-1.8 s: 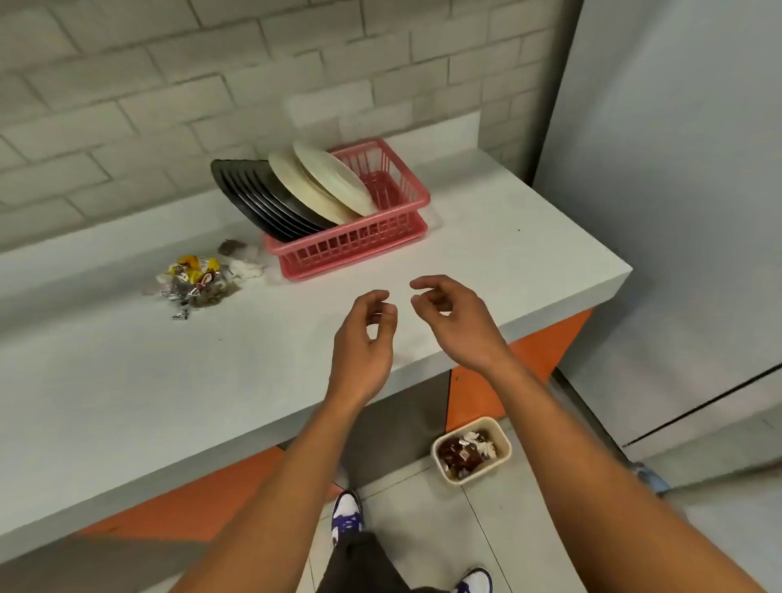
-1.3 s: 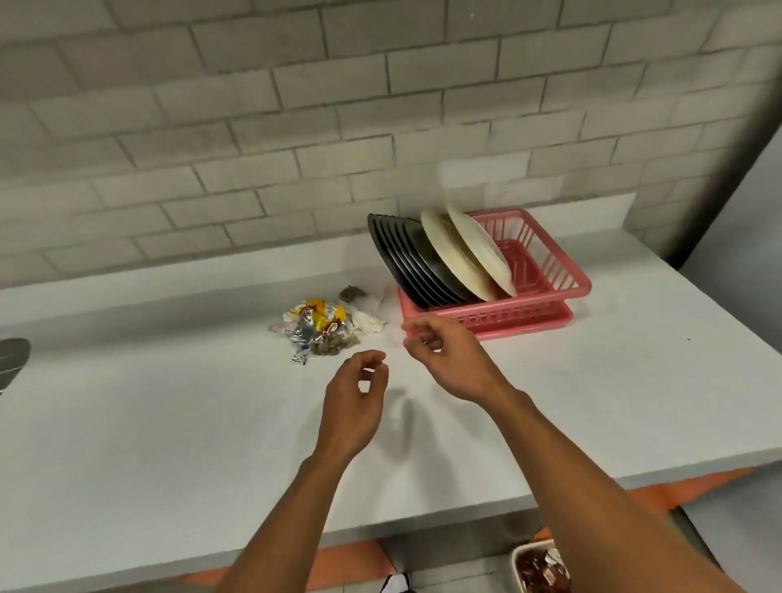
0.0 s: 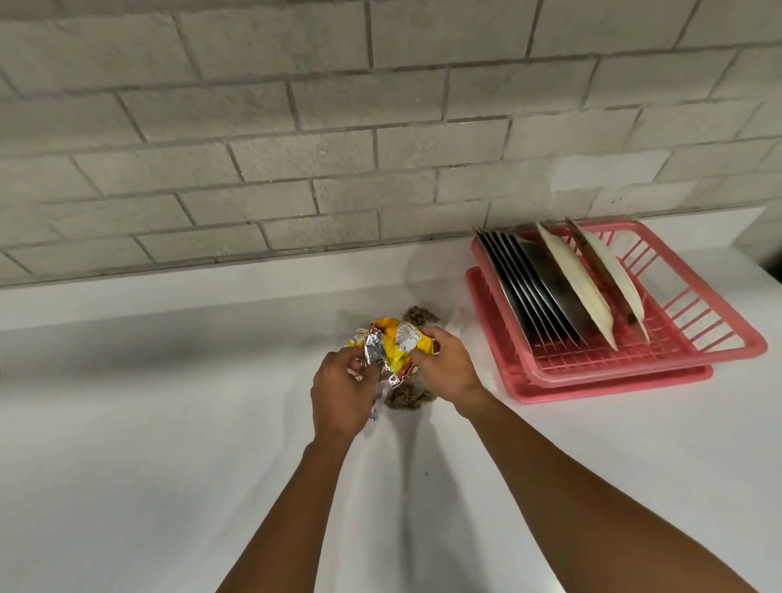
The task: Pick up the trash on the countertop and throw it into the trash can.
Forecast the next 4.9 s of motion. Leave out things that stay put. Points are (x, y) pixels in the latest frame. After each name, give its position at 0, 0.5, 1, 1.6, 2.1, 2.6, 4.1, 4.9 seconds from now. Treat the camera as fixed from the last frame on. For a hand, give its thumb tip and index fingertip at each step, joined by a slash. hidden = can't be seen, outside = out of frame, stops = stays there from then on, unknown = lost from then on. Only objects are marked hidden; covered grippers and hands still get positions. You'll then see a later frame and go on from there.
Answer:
yellow and silver foil wrapper: (393, 345) (429, 369) (459, 379) (487, 391) (720, 536) outside outside outside
small silver wrapper scrap: (368, 406) (368, 406) (368, 406) (365, 413) (609, 507) outside hidden hidden
left hand: (376, 366)/(370, 358) (432, 421)/(434, 411) (390, 422)/(361, 385) (358, 419)/(359, 414) (613, 514)/(615, 512) outside outside outside
right hand: (412, 351)/(411, 334) (400, 388)/(417, 371) (453, 398)/(445, 395) (475, 417)/(485, 421) (732, 527)/(759, 585) outside outside outside

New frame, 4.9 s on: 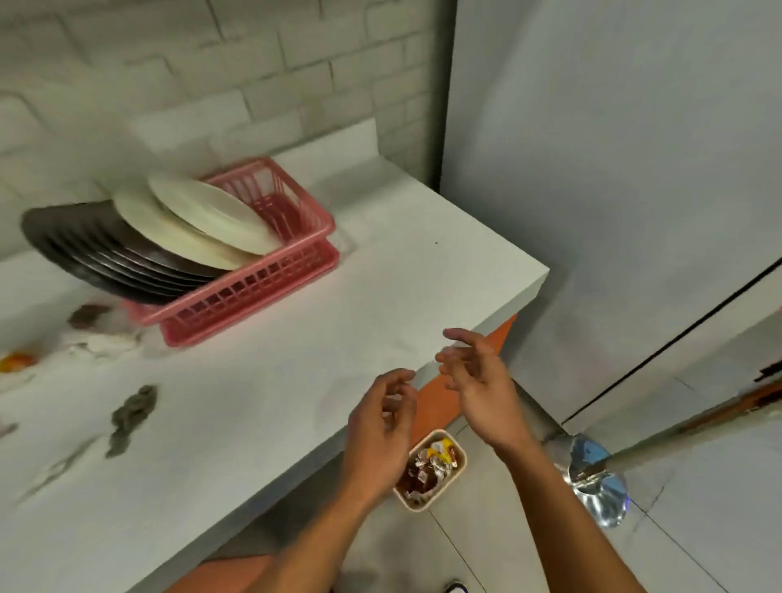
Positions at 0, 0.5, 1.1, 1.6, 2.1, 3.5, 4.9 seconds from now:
long crumpled brown paper: (131, 418) (131, 418) (173, 415) (187, 405) (414, 416) (418, 457) hidden
thin white tissue strip: (56, 470) (56, 470) (56, 470) (47, 456) (274, 437) (418, 484) hidden
left hand: (411, 387)/(413, 373) (117, 438)/(124, 421) (54, 466)/(31, 436) (43, 459)/(54, 446) (291, 425)/(287, 416) (420, 485)/(418, 480) (228, 357)/(234, 320)
right hand: (449, 351)/(443, 333) (154, 371)/(142, 361) (89, 455)/(91, 399) (120, 425)/(106, 418) (369, 428)/(375, 413) (425, 457)/(428, 449) (261, 325)/(253, 314)

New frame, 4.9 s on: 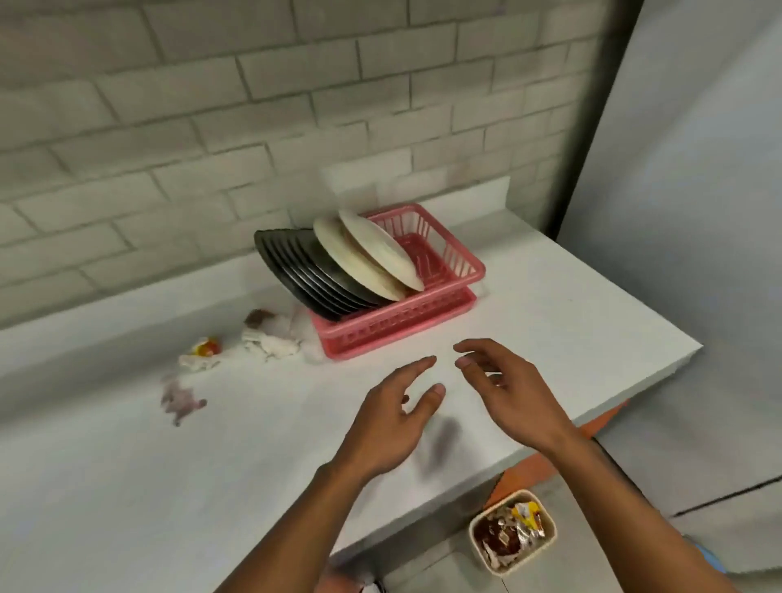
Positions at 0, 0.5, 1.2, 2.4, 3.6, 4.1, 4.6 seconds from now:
pink printed plastic wrapper: (181, 401) (181, 401) (179, 401) (203, 383) (285, 382) (306, 389) (412, 438)
crumpled white, yellow and red wrapper: (203, 353) (203, 353) (194, 357) (246, 372) hidden (317, 376) (425, 422)
small brown paper wad: (258, 318) (258, 318) (258, 318) (258, 318) (255, 316) (236, 302) (330, 408)
left hand: (442, 382)/(437, 349) (230, 417)/(228, 397) (185, 404)/(173, 384) (177, 385)/(175, 389) (248, 312)/(252, 296) (229, 303)/(237, 302) (330, 389)/(336, 383)
right hand: (463, 358)/(453, 346) (258, 390)/(251, 379) (202, 361)/(168, 335) (206, 377)/(201, 374) (274, 350)/(276, 373) (308, 348)/(290, 378) (411, 400)/(397, 428)

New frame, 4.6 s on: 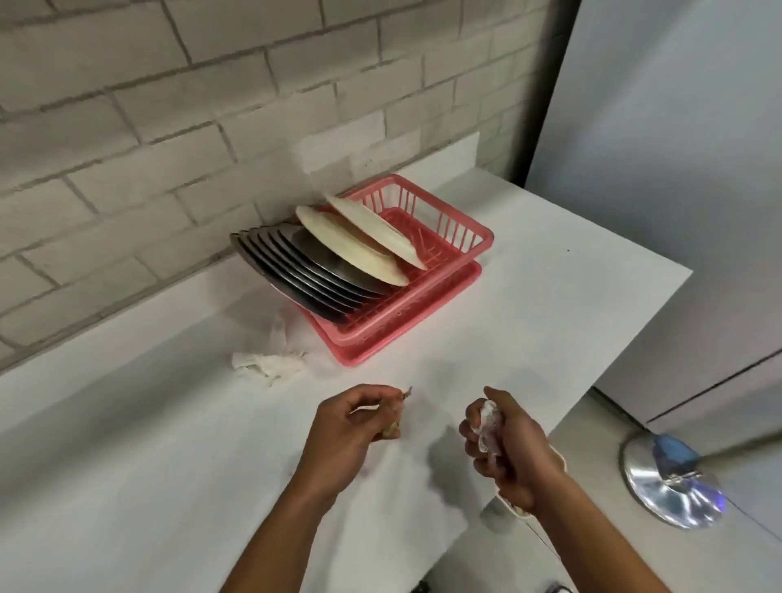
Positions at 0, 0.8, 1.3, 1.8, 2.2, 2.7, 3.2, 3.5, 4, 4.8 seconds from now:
pink printed plastic wrapper: (489, 434) (620, 475) (545, 516) hidden hidden hidden hidden hidden hidden hidden
crumpled white, yellow and red wrapper: (489, 412) (624, 463) (564, 470) (527, 461) hidden hidden hidden hidden hidden hidden
small brown paper wad: (391, 424) (592, 474) (542, 491) hidden hidden hidden hidden hidden hidden hidden
left hand: (396, 406)/(400, 398) (599, 487)/(592, 482) (540, 480)/(538, 481) (528, 486)/(526, 484) (537, 479)/(528, 469) (511, 502)/(523, 470) (520, 504)/(522, 475) (527, 492)/(537, 473) (600, 465)/(603, 449) (503, 403)/(503, 383)
right hand: (478, 394)/(477, 430) (631, 451)/(614, 462) (571, 453)/(559, 460) (524, 464)/(523, 451) (538, 467)/(526, 455) (530, 487)/(523, 456) (535, 497)/(522, 456) (536, 482)/(537, 448) (613, 443)/(612, 433) (525, 390)/(510, 368)

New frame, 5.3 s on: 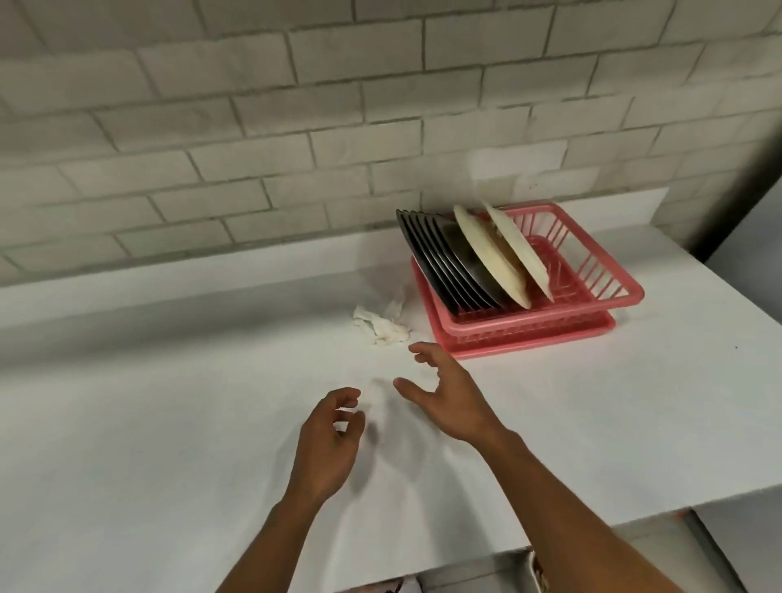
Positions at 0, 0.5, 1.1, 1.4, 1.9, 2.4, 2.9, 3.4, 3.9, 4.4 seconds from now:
crumpled white tissue: (382, 325) (367, 324) (385, 325) (376, 331) (390, 394) (395, 431) (404, 408) stops
left hand: (358, 413)/(362, 394) (375, 349)/(345, 307) (382, 334)/(371, 334) (372, 325)/(376, 328) (371, 365)/(387, 344) (375, 403)/(382, 395) (380, 322)/(376, 314) (376, 317)/(379, 321) (375, 314)/(376, 315) (369, 318)/(375, 323)
right hand: (395, 382)/(409, 348) (375, 336)/(389, 286) (381, 330)/(382, 318) (373, 316)/(365, 327) (388, 330)/(368, 360) (386, 370)/(379, 405) (405, 360)/(403, 391) (410, 357)/(406, 387) stops

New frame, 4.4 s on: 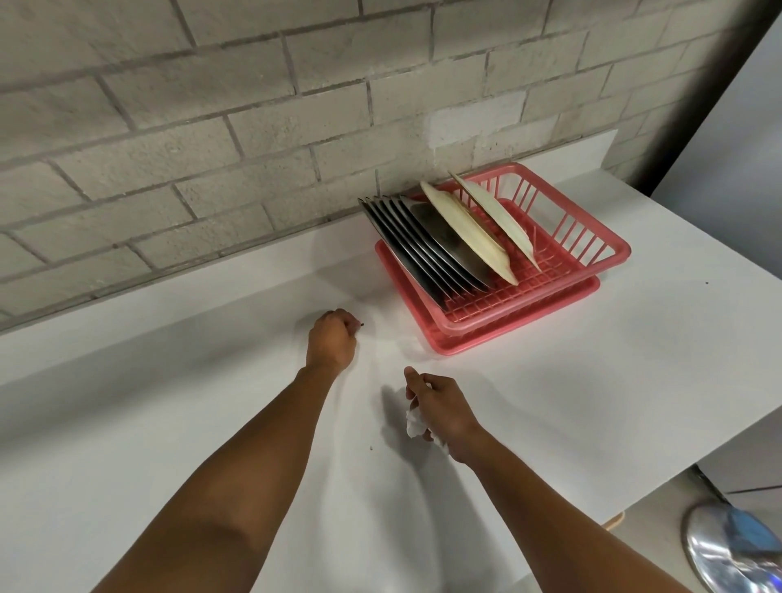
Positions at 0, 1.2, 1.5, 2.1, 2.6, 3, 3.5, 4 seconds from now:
crumpled white tissue: (417, 422) (426, 434) (437, 447) (453, 455) (469, 463) (588, 485) outside (700, 546)
left hand: (346, 329)/(355, 333) (372, 414)/(372, 415) (372, 451)/(371, 445) (361, 440)/(369, 450) (369, 440)/(364, 449) (550, 469)/(555, 483) (743, 582)/(756, 592) (645, 533)/(649, 538)
right hand: (409, 372)/(413, 403) (416, 382)/(422, 414) (427, 394)/(431, 428) (443, 398)/(448, 432) (459, 406)/(463, 440) (595, 422)/(581, 459) outside (705, 515)/(696, 528)

